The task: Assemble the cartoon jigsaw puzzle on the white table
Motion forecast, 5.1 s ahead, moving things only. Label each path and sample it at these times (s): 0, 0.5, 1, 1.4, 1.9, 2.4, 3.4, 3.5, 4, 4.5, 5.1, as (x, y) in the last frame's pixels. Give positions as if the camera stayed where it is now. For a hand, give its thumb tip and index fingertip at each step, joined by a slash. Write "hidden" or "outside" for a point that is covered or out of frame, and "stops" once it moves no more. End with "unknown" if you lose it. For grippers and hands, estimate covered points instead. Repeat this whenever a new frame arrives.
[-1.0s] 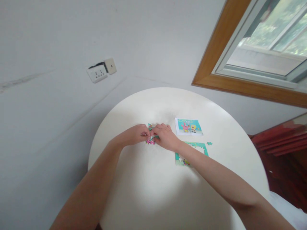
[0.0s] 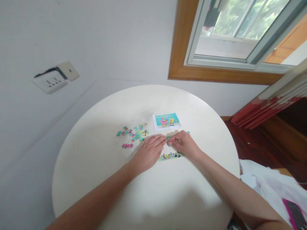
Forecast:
teal patterned jigsaw piece: (169, 141) (171, 144) (171, 144) (172, 145) (172, 145) (172, 144) (171, 144) (171, 144) (171, 144) (171, 150) (169, 148)
right hand: (171, 142)/(169, 143) (178, 142)/(174, 141) (173, 146)/(172, 144) (175, 147)/(172, 143) (175, 147)/(173, 144) (174, 147)/(172, 143) (174, 146)/(172, 144) (174, 147)/(173, 144) (175, 147)/(172, 144) (174, 152)/(172, 149) (175, 150)/(174, 149)

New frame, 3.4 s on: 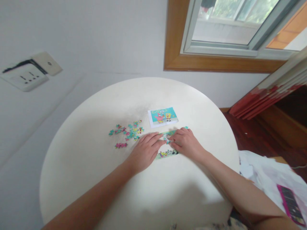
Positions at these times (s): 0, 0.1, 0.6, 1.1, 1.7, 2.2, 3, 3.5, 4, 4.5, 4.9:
teal patterned jigsaw piece: (168, 141) (168, 141) (168, 141) (168, 148) (166, 146) (167, 144) (166, 145) (169, 151) stops
left hand: (157, 148)/(166, 143) (157, 148)/(166, 143) (158, 148)/(166, 142) (158, 148)/(166, 142) (158, 148)/(165, 142) (159, 147)/(165, 141) (159, 148)/(165, 141) (159, 157)/(167, 156) stops
right hand: (171, 144)/(170, 141) (172, 144)/(170, 142) (172, 144)/(169, 141) (171, 150)/(169, 146) (172, 147)/(171, 146) (167, 147)/(170, 144) (170, 147)/(168, 147) (170, 149)/(168, 150) (170, 149)/(168, 150) (172, 148)/(171, 150) (172, 148)/(168, 151)

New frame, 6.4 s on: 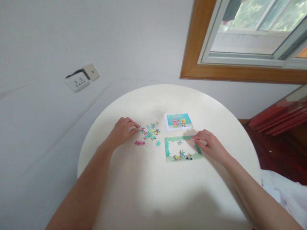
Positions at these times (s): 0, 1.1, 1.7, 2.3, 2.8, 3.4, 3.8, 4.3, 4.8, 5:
left hand: (139, 129)/(138, 129) (149, 135)/(150, 133) (149, 133)/(149, 133) (147, 134)/(146, 135) (148, 136)/(146, 138) (150, 131)/(151, 128) (150, 132)/(151, 129) (137, 125)/(140, 124) (136, 131)/(137, 130) (136, 132)/(137, 131)

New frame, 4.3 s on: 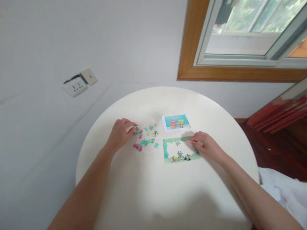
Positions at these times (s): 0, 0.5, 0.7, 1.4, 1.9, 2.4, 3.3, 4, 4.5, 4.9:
left hand: (135, 128)/(138, 126) (135, 134)/(136, 132) (134, 134)/(136, 134) (141, 132)/(138, 131) (140, 132)/(141, 131) (136, 139)/(137, 140) (135, 129)/(141, 126) (130, 129)/(130, 126) (138, 130)/(135, 127) (136, 128)/(136, 129)

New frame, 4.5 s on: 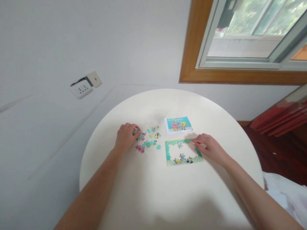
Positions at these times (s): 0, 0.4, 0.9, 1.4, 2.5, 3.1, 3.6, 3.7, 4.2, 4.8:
pink and teal jigsaw piece: (136, 130) (138, 130) (137, 129) (185, 147) (184, 147) (181, 148) (181, 148) (180, 148) (178, 151) (180, 155)
left hand: (140, 131)/(137, 129) (139, 129)/(139, 130) (138, 128)/(137, 131) (180, 154)/(182, 152) (179, 162)/(183, 159) (179, 162)/(183, 160) (175, 152)/(178, 150) (175, 150)/(177, 148) (177, 152)/(176, 153) (176, 151)/(175, 153)
right hand: (194, 142)/(190, 145) (194, 142)/(190, 145) (194, 142)/(191, 145) (184, 145)/(186, 159) (186, 147)/(187, 149) (182, 147)/(183, 150) (182, 146)/(182, 149) (182, 146)/(182, 149) (179, 150)/(179, 152) (186, 150)/(184, 152)

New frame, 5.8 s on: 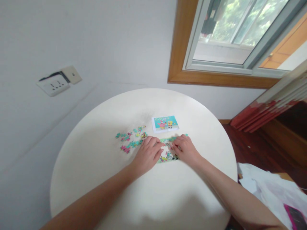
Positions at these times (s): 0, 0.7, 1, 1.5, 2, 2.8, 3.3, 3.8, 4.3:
left hand: (162, 150)/(165, 147) (162, 152)/(161, 146) (135, 139)/(138, 134) (134, 140)/(138, 134) (121, 134)/(126, 131) (141, 128)/(139, 126) (139, 129)/(138, 128) (139, 128)/(136, 130) (140, 129)/(140, 128)
right hand: (172, 145)/(174, 150) (166, 148)/(166, 155) (173, 141)/(170, 144) (175, 139)/(173, 143) stops

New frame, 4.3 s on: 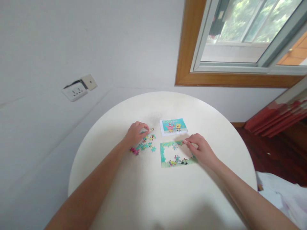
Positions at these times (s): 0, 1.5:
yellow and black jigsaw piece: (153, 129) (157, 133)
left hand: (149, 132)/(148, 130) (154, 130)/(155, 136)

